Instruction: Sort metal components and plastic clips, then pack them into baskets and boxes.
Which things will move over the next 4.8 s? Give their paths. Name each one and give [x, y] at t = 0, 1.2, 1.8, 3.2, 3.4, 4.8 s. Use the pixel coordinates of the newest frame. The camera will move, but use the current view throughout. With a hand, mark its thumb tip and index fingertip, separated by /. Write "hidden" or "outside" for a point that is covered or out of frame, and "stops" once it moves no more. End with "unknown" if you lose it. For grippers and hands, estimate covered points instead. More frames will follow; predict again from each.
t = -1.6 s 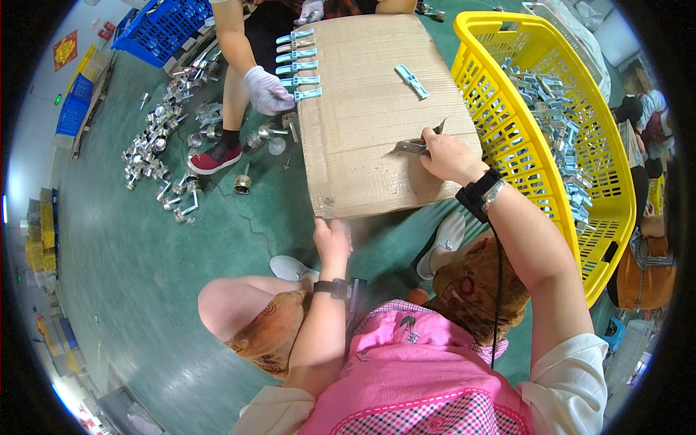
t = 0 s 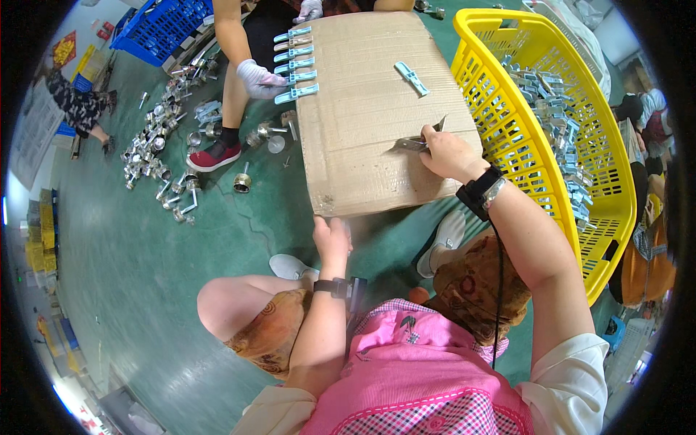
right hand: [426, 153]/[431, 139] [428, 153]/[433, 141] [428, 152]/[433, 141] [428, 154]/[434, 142] [427, 152]/[431, 140] [411, 162]/[407, 150]

